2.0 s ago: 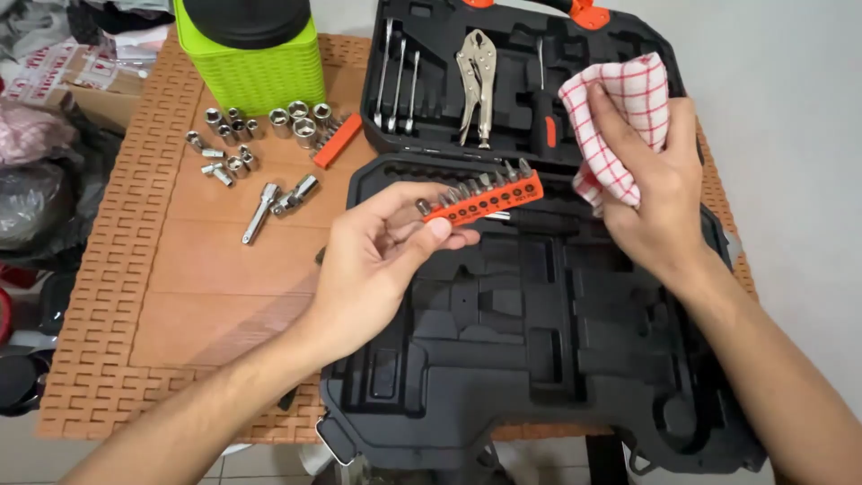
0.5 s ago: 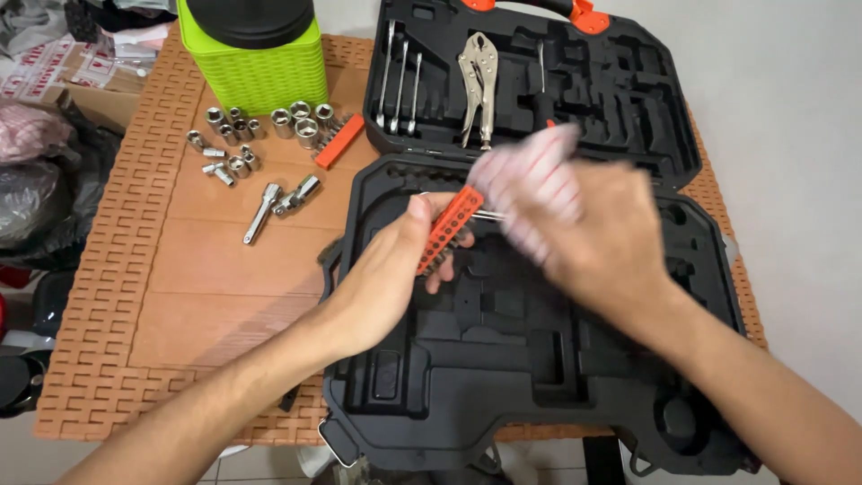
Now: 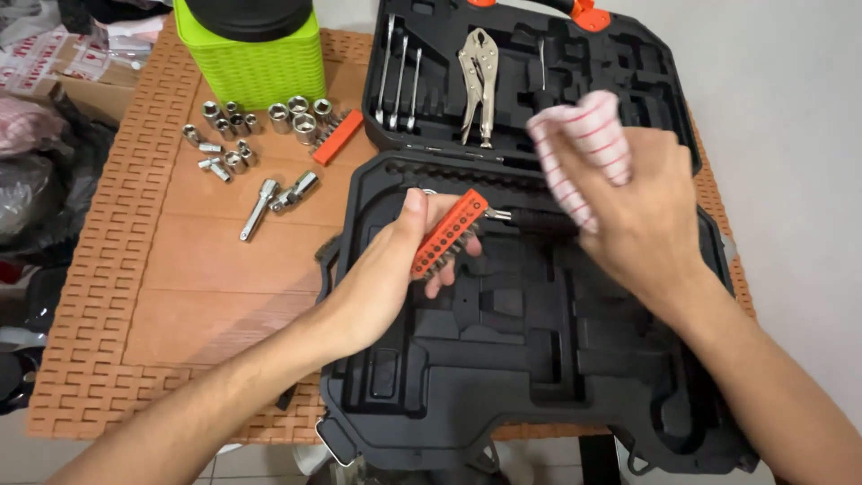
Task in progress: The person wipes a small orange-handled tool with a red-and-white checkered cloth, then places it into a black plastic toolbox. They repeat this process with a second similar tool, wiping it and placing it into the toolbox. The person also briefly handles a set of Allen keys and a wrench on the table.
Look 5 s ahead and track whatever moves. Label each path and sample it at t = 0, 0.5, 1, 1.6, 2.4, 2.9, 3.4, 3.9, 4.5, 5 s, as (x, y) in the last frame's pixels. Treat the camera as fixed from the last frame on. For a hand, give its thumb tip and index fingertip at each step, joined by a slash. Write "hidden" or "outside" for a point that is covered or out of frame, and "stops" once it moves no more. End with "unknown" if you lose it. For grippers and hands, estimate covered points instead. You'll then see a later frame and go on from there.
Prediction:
orange screwdriver bit holder: (448, 233) (467, 219) (477, 209) (465, 229) (469, 231) (473, 238) (462, 212) (472, 212) (495, 240) (509, 271)
red-and-white checkered cloth: (582, 151) (649, 118) (510, 242) (612, 132) (535, 219) (528, 244) (566, 232) (546, 257) (555, 270) (540, 288)
left hand: (413, 193)/(480, 212) (444, 224)/(491, 199) (465, 252)/(486, 182) (476, 254)/(483, 180) (467, 248)/(466, 206) (475, 255)/(469, 210) (460, 232)/(449, 184) (464, 235)/(452, 199) (481, 256)/(481, 220) (501, 292)/(501, 264)
right hand: (548, 164)/(536, 134) (628, 160)/(617, 86) (499, 264)/(547, 271) (596, 176)/(588, 104) (529, 243)/(516, 185) (518, 248)/(515, 224) (568, 248)/(560, 200) (616, 203)/(514, 218) (613, 219)/(519, 223) (518, 279)/(523, 264)

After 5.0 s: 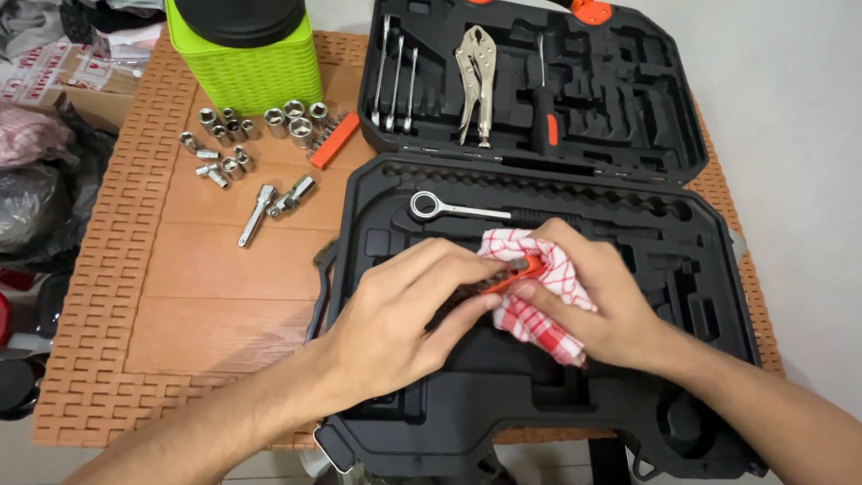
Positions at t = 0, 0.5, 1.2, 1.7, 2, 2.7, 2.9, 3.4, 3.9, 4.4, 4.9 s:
orange screwdriver bit holder: (504, 279) (493, 275) (491, 270) (465, 235) (460, 296) (496, 232) (496, 231) (468, 245) (474, 251) (411, 183) (483, 293)
red-and-white checkered cloth: (539, 294) (577, 241) (581, 241) (530, 270) (513, 258) (524, 276) (531, 279) (516, 294) (525, 298) (510, 311) (529, 288)
left hand: (495, 300)/(495, 272) (490, 286)/(494, 257) (485, 280)/(490, 252) (461, 245)/(458, 214) (476, 268)/(476, 237) (471, 255)/(484, 238) (467, 250)/(483, 240) (465, 245)/(465, 239) (475, 265)/(477, 252) (372, 174)/(369, 149) (468, 259)/(467, 250)
right hand: (516, 284)/(521, 269) (575, 216)/(563, 214) (577, 218)/(571, 218) (543, 276)/(500, 261) (515, 272)/(486, 253) (524, 294)/(497, 251) (528, 293)/(499, 266) (510, 310)/(476, 293) (518, 313)/(481, 292) (513, 319)/(480, 310) (519, 300)/(494, 271)

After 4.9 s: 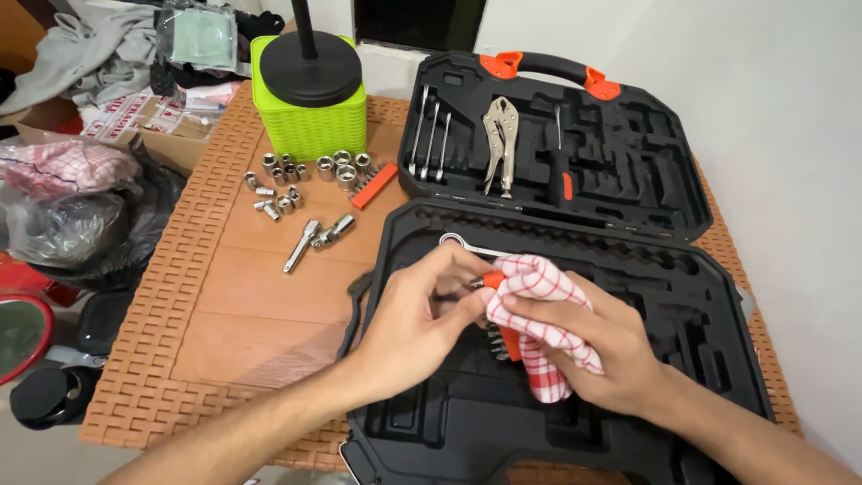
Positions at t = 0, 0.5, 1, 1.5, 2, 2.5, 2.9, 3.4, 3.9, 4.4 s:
orange screwdriver bit holder: (504, 323) (506, 325) (497, 316) (483, 301) (467, 255) (476, 280) (490, 290) (470, 276) (460, 263) (462, 269)
red-and-white checkered cloth: (545, 321) (554, 319) (547, 317) (551, 318) (541, 348) (562, 320) (533, 330) (526, 342) (524, 348) (561, 310)
left hand: (491, 292)/(490, 284) (497, 296)/(490, 289) (491, 288)/(482, 283) (477, 273)/(473, 265) (443, 236)/(450, 211) (467, 261)/(476, 238) (489, 281)/(493, 268) (462, 252)/(461, 234) (450, 240)/(450, 220) (471, 255)/(482, 233)
right hand: (535, 332)/(514, 304) (546, 331)/(532, 307) (548, 321)/(519, 306) (546, 335)/(524, 307) (538, 373)/(518, 346) (559, 339)/(538, 316) (522, 356)/(503, 334) (509, 383)/(492, 348) (511, 382)/(489, 356) (558, 333)/(540, 307)

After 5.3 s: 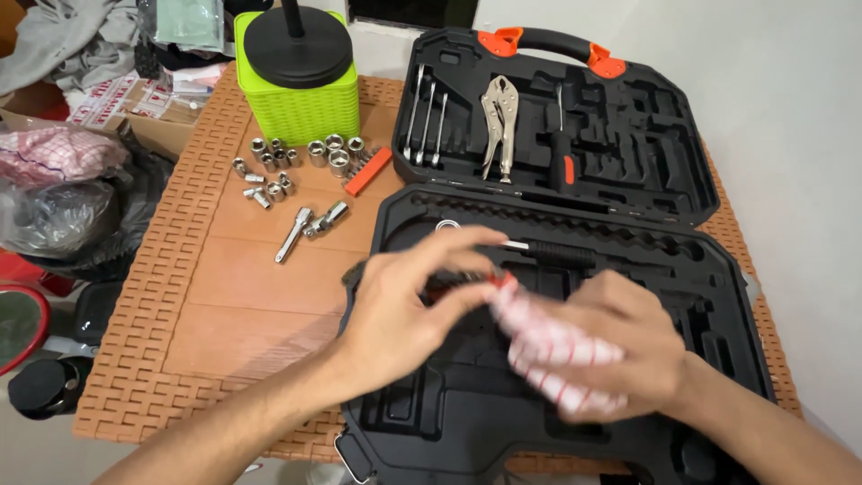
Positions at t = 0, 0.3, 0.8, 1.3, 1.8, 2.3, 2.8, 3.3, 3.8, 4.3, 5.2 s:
orange screwdriver bit holder: (469, 284) (455, 248) (499, 293) (506, 310) (497, 290) (497, 300) (443, 194) (505, 292) (493, 263) (500, 307) (493, 306)
red-and-white checkered cloth: (555, 350) (539, 361) (558, 300) (551, 303) (552, 307) (551, 310) (570, 281) (561, 301) (611, 261) (553, 307) (569, 291)
left hand: (497, 288)/(500, 238) (472, 252)/(465, 204) (505, 304)/(503, 281) (503, 305)/(487, 260) (482, 276)/(500, 253) (495, 297)/(499, 288) (414, 207)/(394, 195) (493, 295)/(482, 283) (470, 267)/(484, 244) (499, 310)/(493, 296) (500, 322)/(510, 294)
right hand: (547, 379)/(524, 342) (524, 396)/(512, 362) (543, 323)/(530, 284) (539, 319)/(526, 269) (532, 313)/(520, 257) (525, 321)/(521, 282) (560, 282)/(548, 258) (545, 307)/(527, 270) (598, 270)/(602, 248) (528, 319)/(516, 277) (542, 315)/(544, 273)

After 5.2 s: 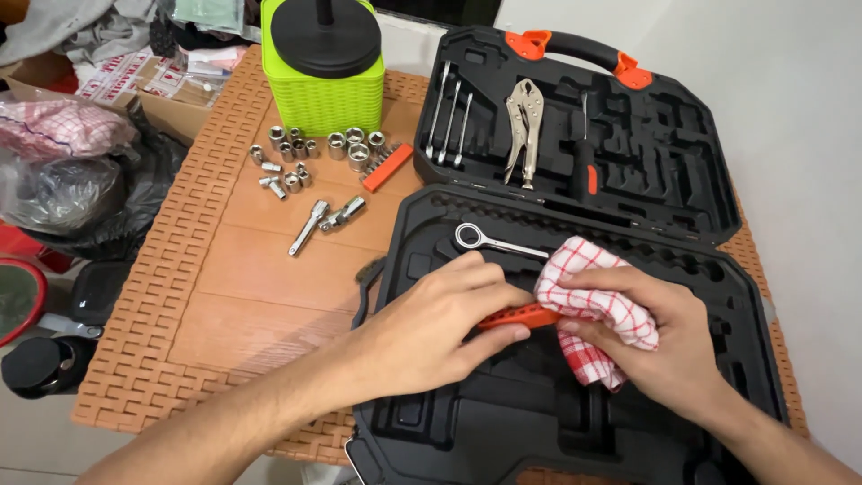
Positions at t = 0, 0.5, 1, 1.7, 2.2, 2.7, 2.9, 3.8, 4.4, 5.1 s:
orange screwdriver bit holder: (519, 317) (509, 273) (502, 300) (511, 314) (511, 291) (512, 295) (517, 306) (524, 333) (511, 317) (577, 445)
red-and-white checkered cloth: (594, 304) (634, 278) (583, 301) (580, 303) (619, 274) (601, 264) (611, 267) (564, 293) (567, 304) (398, 211)
left hand: (526, 334)/(535, 305) (507, 301)/(504, 281) (511, 313)/(512, 292) (522, 326)/(507, 306) (512, 297)/(516, 263) (515, 307)/(532, 255) (521, 318)/(544, 278) (524, 344)/(547, 314) (511, 324)/(535, 299) (555, 428)/(566, 428)
right hand: (565, 327)/(570, 284) (612, 283)/(624, 252) (555, 335)/(560, 274) (557, 333)/(558, 285) (595, 287)/(603, 251) (603, 280)/(586, 242) (632, 266)/(612, 211) (603, 304)/(578, 243) (583, 315)/(583, 264) (419, 202)/(404, 170)

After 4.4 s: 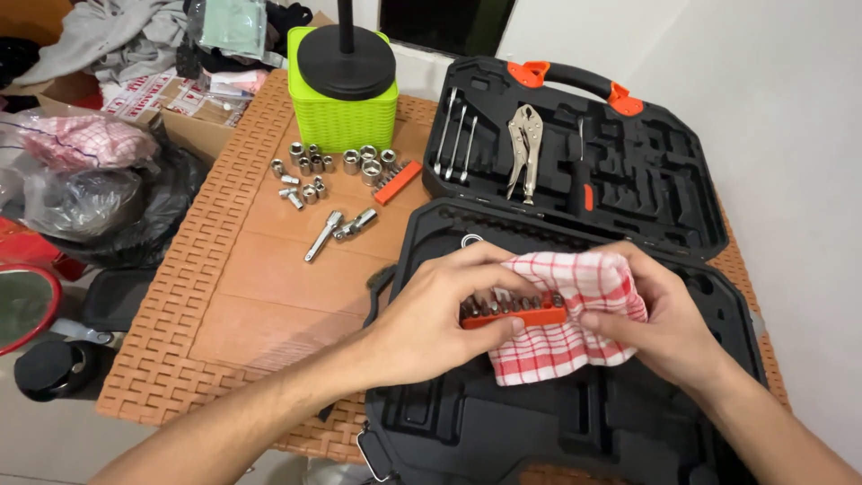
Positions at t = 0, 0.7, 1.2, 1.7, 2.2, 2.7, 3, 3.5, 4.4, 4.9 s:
orange screwdriver bit holder: (515, 315) (575, 431) (561, 416) (515, 304) (688, 270) (662, 281) (659, 288) stops
red-and-white checkered cloth: (566, 313) (410, 221) (273, 321) (276, 277) stops
left hand: (514, 322)/(537, 299) (555, 415)/(565, 415) (533, 423)/(548, 405) (524, 313)/(506, 273) (517, 302)/(539, 202) (603, 278)/(614, 262) (629, 289)/(633, 274) (634, 284)/(634, 284) (633, 282)/(636, 287) (631, 280)/(656, 284)
right hand: (580, 320)/(580, 272) (433, 209)/(420, 181) (334, 342)/(312, 318) (547, 310)/(530, 270) (721, 276)/(724, 269) (690, 289)/(689, 279) (683, 298)/(684, 288) (700, 306)/(699, 284) (692, 297)/(686, 293) (693, 296)/(685, 286)

